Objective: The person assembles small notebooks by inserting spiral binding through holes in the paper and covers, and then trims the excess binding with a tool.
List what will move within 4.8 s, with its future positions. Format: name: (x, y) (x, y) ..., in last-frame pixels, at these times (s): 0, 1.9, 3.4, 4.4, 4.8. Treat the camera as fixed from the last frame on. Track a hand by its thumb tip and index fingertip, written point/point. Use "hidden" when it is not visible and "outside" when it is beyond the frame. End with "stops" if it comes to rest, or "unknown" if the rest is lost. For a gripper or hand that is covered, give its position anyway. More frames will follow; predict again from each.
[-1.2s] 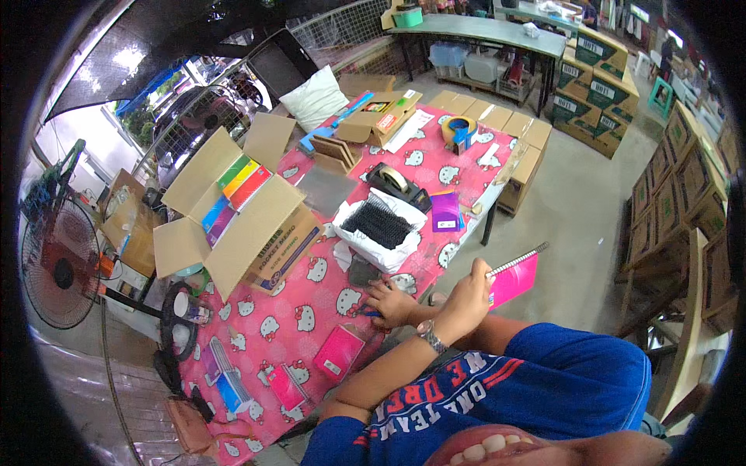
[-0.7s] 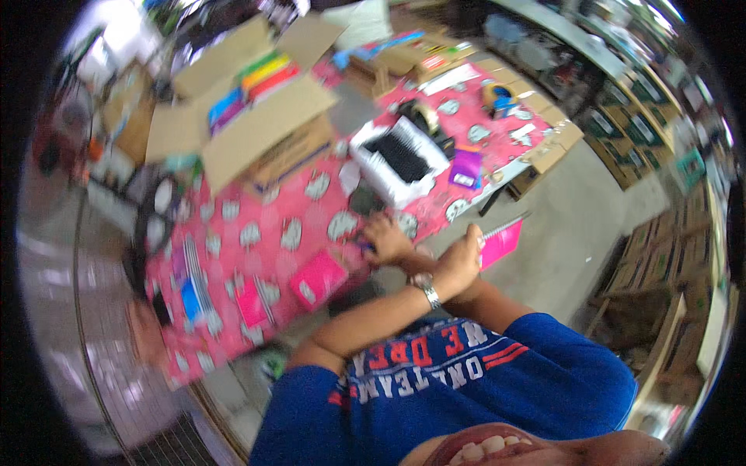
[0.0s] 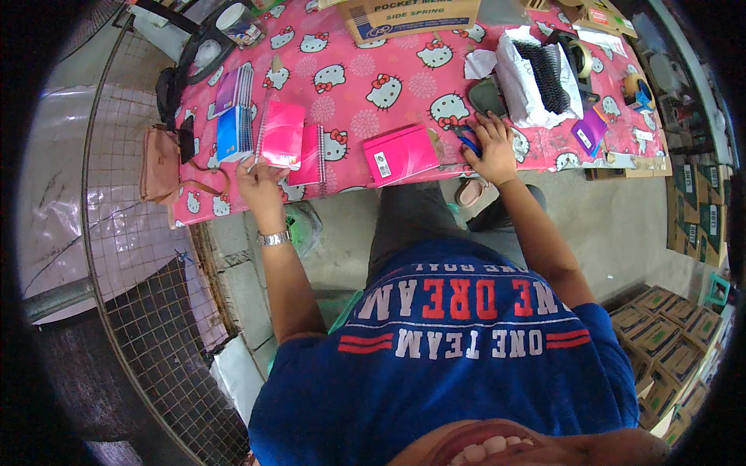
pink spiral notebook: (281, 134) (311, 158) (315, 149) stops
left hand: (261, 159)/(260, 158) (301, 188)/(303, 174) (325, 144)/(301, 124) stops

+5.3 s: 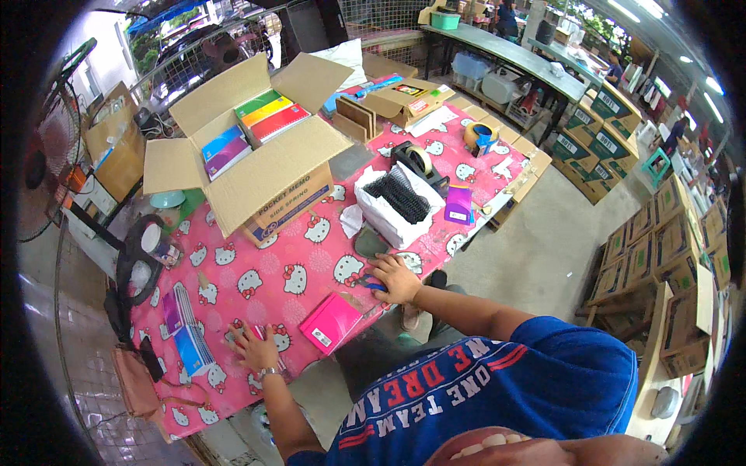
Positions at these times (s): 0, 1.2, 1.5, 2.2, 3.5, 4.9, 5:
black spiral binding coil: hidden hidden hidden hidden hidden (396, 171) (380, 210)
left hand: (270, 330)/(243, 324) (274, 344)/(238, 325) (274, 344)/(241, 326) (269, 346)/(240, 330) (268, 334)/(234, 324) (354, 334)/(350, 324) (348, 333)/(345, 321)
right hand: (377, 292)/(368, 270) (374, 296)/(366, 272) (374, 296)/(366, 273) (373, 296)/(366, 272) (375, 293)/(371, 272) (404, 180)/(396, 170) (388, 217)/(379, 212)

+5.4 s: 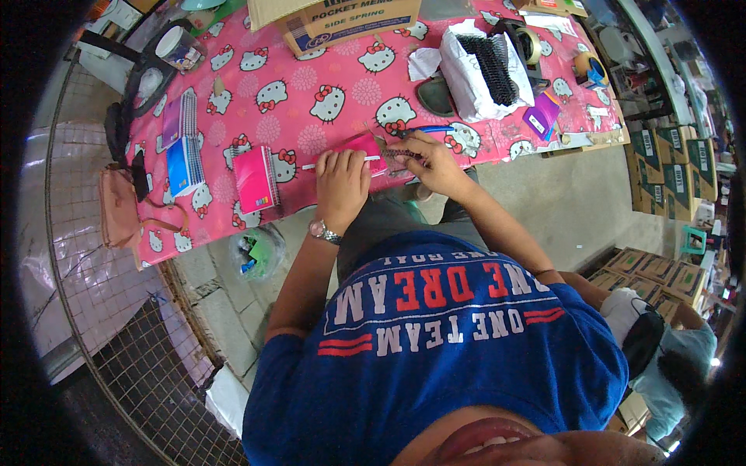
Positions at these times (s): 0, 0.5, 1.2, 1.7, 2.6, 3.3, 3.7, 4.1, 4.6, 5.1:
dark green rubber pad: (435, 97) (435, 97) (435, 97) (435, 97) (415, 100) (389, 149) (387, 149) (386, 147) (383, 148) (370, 150)
black spiral binding coil: (402, 154) (398, 152) (398, 162) (396, 164) (403, 165) (400, 171) (402, 168) (403, 167) (386, 166) (380, 169)
left hand: (365, 166)/(362, 155) (366, 164)/(363, 154) (372, 169)/(371, 153) (374, 172)/(370, 159) (368, 171)/(357, 156) (374, 175)/(361, 163) (370, 172)/(359, 156) (351, 167)/(339, 150) (357, 171)/(346, 156) (357, 174)/(342, 159)
right hand: (408, 162)/(392, 146) (411, 160)/(400, 146) (400, 165)/(389, 145) (393, 168)/(384, 158) (405, 114)/(419, 97) (406, 157)/(378, 146) (398, 160)/(376, 149) (406, 154)/(374, 139) (396, 154)/(368, 144) (377, 162)/(354, 150)

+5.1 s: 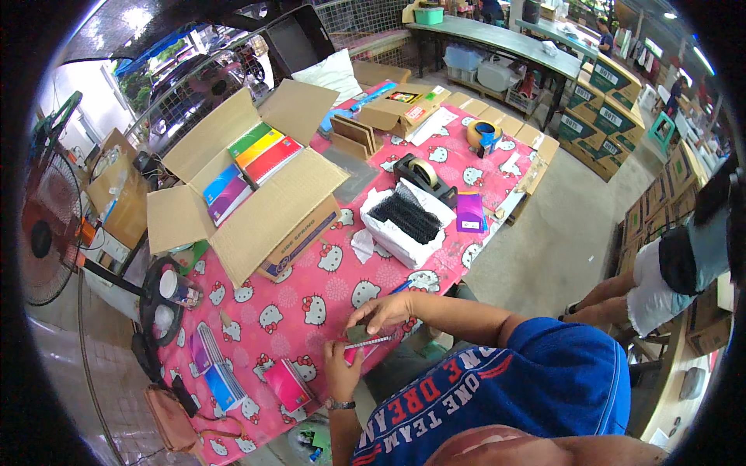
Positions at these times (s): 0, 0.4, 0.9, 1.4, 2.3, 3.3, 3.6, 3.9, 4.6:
pink spiral notebook: (362, 347) (363, 347) (360, 346) (358, 345) (358, 351) (356, 335) stops
dark green rubber pad: (358, 333) (352, 338) (346, 338) (341, 336) (372, 277) stops
black spiral binding coil: (375, 340) (372, 342) (368, 341) (363, 341) (349, 350) (349, 329) (343, 323) stops
left hand: (362, 351)/(346, 345) (363, 349)/(341, 341) (361, 350)/(341, 343) (354, 348)/(333, 342) (351, 354)/(346, 351) (351, 347)/(346, 349) stops
right hand: (367, 339)/(349, 337) (363, 343)/(345, 336) (358, 342)/(340, 336) (349, 339)/(335, 331) (359, 349)/(350, 344) (394, 315)/(389, 283) (394, 313)/(382, 277) stops

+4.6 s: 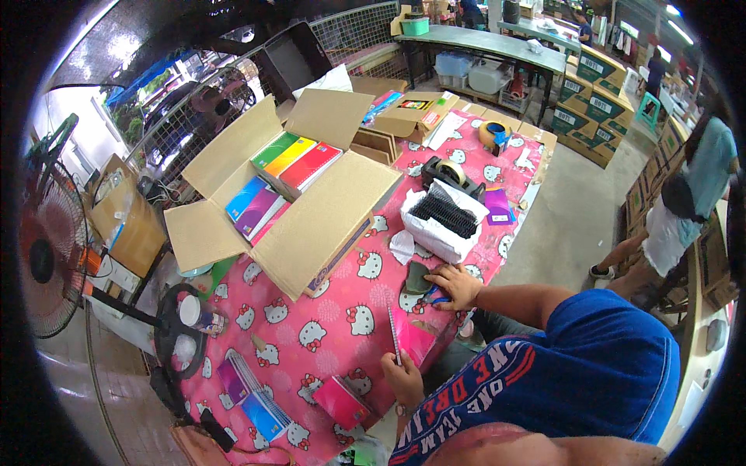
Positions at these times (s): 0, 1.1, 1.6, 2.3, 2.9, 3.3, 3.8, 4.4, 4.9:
black spiral binding coil: (393, 327) (397, 330) (397, 330) (390, 334) (390, 333) (381, 339) (378, 344) (380, 336) (386, 331)
left hand: (404, 351)/(396, 356) (399, 354)/(391, 354) (395, 353)/(388, 353) (390, 355)/(383, 357) (393, 355)/(388, 361) (388, 363)/(382, 367) (378, 364)/(370, 365) (380, 358)/(370, 358) (388, 357)/(384, 359)

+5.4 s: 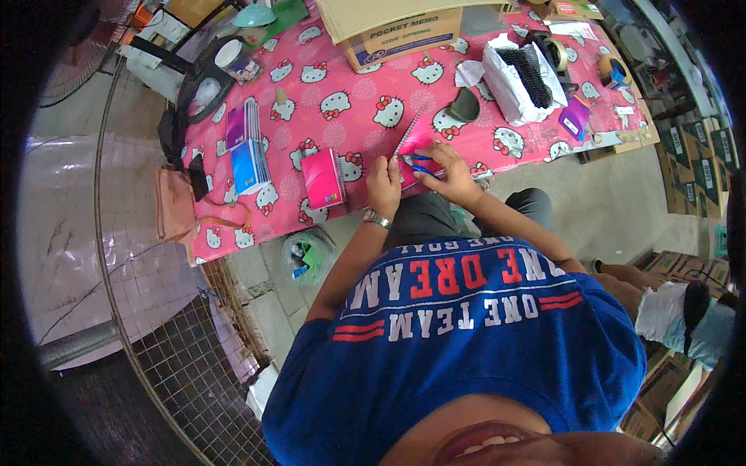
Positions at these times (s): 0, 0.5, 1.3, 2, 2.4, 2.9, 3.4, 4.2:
pink spiral notebook: (410, 147) (411, 146) (415, 146) (326, 178) (329, 174) (321, 178) stops
blue-handled cutting pliers: (420, 164) (413, 172) (418, 176) (468, 149) (477, 152) stops
black spiral binding coil: (407, 133) (406, 135) (408, 135) (327, 161) (340, 170) (335, 176) stops
black spiral binding coil: hidden hidden hidden hidden hidden (520, 65) (524, 51) (433, 159)
left hand: (394, 161)/(388, 162) (389, 169)/(386, 162) (390, 167)/(390, 161) (305, 153)/(301, 146) (327, 178)/(307, 158) (320, 188)/(304, 167) (424, 182)/(423, 166) (418, 168)/(409, 159)
right hand: (420, 175)/(420, 151) (414, 183)/(411, 158) (414, 182)/(415, 168) (467, 157)/(470, 139) (522, 85)/(524, 77) (517, 65)/(523, 67) (525, 54)/(526, 49) (437, 165)/(430, 154)

